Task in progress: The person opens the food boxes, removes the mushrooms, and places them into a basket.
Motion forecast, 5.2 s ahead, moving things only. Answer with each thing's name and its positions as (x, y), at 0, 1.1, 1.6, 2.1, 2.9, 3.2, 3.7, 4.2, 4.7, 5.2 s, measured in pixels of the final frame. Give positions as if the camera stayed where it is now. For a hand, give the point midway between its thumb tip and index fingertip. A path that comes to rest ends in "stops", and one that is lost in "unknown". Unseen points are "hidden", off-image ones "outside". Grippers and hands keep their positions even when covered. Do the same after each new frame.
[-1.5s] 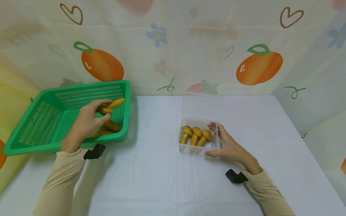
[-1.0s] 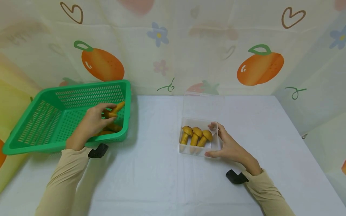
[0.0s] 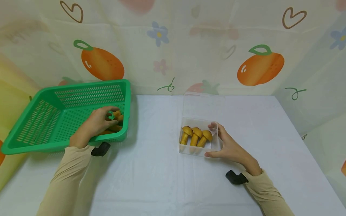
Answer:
left hand: (117, 116) (133, 111) (150, 116) (167, 123) (181, 128) (184, 129) (186, 130) (186, 133) stops

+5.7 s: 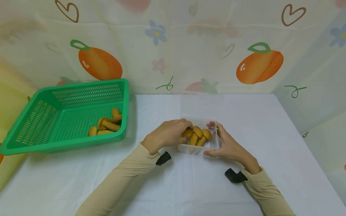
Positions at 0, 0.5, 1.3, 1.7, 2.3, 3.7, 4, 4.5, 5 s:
yellow-brown mushroom: (187, 134) (187, 133) (182, 131) (182, 131) (179, 131) (127, 109) (118, 108) (111, 109) (102, 112)
left hand: (185, 134) (185, 131) (179, 128) (176, 130) (175, 133) (127, 112) (118, 110) (110, 112) (101, 112)

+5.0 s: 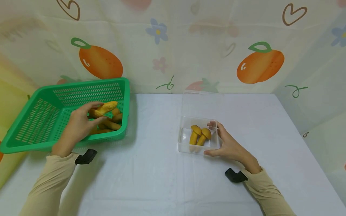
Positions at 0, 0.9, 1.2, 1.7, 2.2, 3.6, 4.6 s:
left hand: (102, 111) (96, 112) (98, 114) (96, 114) (100, 112) (143, 114) (176, 123)

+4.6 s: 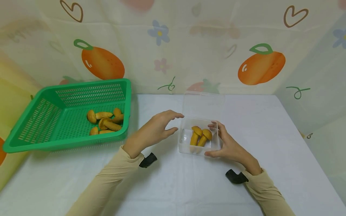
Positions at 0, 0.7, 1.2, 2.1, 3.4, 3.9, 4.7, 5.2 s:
yellow-brown mushroom: (196, 135) (196, 135) (196, 135) (196, 136) (195, 138) (193, 136) (175, 124) (160, 120)
left hand: (177, 123) (189, 130) (195, 131) (194, 134) (194, 139) (191, 136) (172, 122) (156, 117)

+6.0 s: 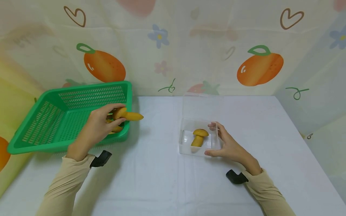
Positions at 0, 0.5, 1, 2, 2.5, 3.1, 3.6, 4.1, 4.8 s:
yellow-brown mushroom: (128, 115) (113, 113) (98, 116) (87, 129) stops
left hand: (123, 114) (106, 113) (92, 115) (83, 121) (92, 118) (121, 117) (142, 119) (161, 122) (186, 130)

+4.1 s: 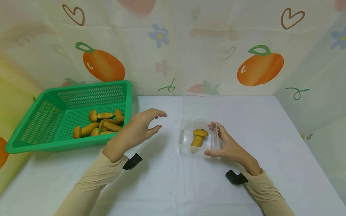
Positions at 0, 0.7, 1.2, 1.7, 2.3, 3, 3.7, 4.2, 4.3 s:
yellow-brown mushroom: (198, 138) (198, 138) (198, 138) (198, 138) (200, 137) (197, 137) (191, 134) (183, 133) (183, 134)
left hand: (161, 122) (186, 130) (196, 132) (201, 133) (200, 137) (197, 140) (191, 132) (181, 134) (179, 135)

